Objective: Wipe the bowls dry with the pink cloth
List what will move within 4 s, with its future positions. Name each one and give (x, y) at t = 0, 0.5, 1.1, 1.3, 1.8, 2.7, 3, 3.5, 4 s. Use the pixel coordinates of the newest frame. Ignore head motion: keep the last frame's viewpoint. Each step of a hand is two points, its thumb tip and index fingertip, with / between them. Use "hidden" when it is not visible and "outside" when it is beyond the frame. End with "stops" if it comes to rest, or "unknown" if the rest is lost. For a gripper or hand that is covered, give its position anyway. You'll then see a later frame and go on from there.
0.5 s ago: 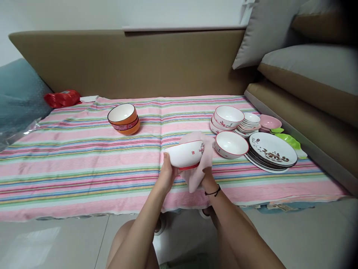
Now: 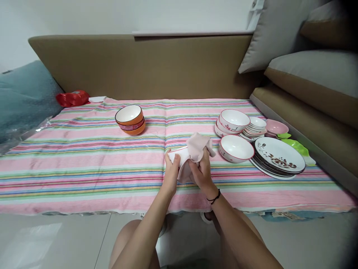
white bowl with red rim: (180, 156) (181, 153) (178, 155) (177, 154) (178, 155) (163, 152) (161, 151) (173, 151) (176, 153)
pink cloth: (196, 151) (194, 160) (194, 151) (193, 153) (192, 155) (181, 152) (183, 155) (186, 159) (192, 158)
left hand: (176, 152)/(172, 149) (166, 148)/(174, 146) (180, 153)/(170, 146) (180, 152)/(170, 145) (177, 151)/(174, 148) (170, 153)/(166, 144) (167, 150)/(162, 145) (176, 157)/(167, 145) (180, 159)/(171, 146)
right hand: (189, 159)/(189, 149) (200, 151)/(198, 147) (184, 162)/(189, 150) (199, 156)/(188, 153) (189, 156)/(198, 140) (189, 152)/(190, 141) (195, 155)/(193, 154) (200, 150)/(199, 144) (203, 150)/(218, 136)

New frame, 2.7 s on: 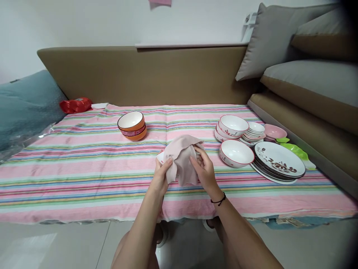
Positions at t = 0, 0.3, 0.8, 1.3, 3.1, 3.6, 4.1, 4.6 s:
white bowl with red rim: (164, 158) (163, 156) (175, 156) (177, 159) (179, 169) (181, 172) (173, 163) (180, 166)
pink cloth: (182, 158) (185, 160) (188, 164) (193, 164) (195, 174) (193, 178) (191, 182) (194, 184)
left hand: (172, 158)/(167, 150) (169, 156)/(164, 151) (178, 162)/(169, 150) (182, 164)/(173, 151) (165, 165)/(168, 153) (167, 162)/(173, 153) (155, 160)/(161, 154) (164, 162)/(168, 154)
right hand: (191, 157)/(192, 147) (197, 160)/(194, 160) (201, 155)/(200, 149) (204, 155)/(218, 141) (197, 154)/(182, 161) unknown

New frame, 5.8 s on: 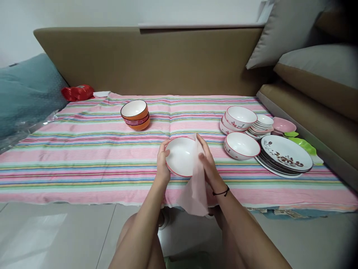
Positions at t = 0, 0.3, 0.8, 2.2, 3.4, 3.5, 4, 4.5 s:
white bowl with red rim: (182, 156) (184, 155) (187, 163) (189, 153) (187, 162) (184, 160) (181, 164) (189, 148)
pink cloth: (196, 183) (198, 173) (205, 174) (198, 175) (201, 176) (198, 177) (197, 181) (197, 172)
left hand: (168, 151)/(171, 142) (168, 152)/(171, 143) (173, 154)/(179, 147) (179, 150)/(178, 141) unknown
right hand: (200, 151)/(196, 137) (204, 145)/(194, 138) (205, 144)/(194, 137) (206, 147)/(198, 142) (207, 145)/(192, 144) (205, 147)/(195, 143) (192, 156)/(187, 151) (206, 144)/(196, 142)

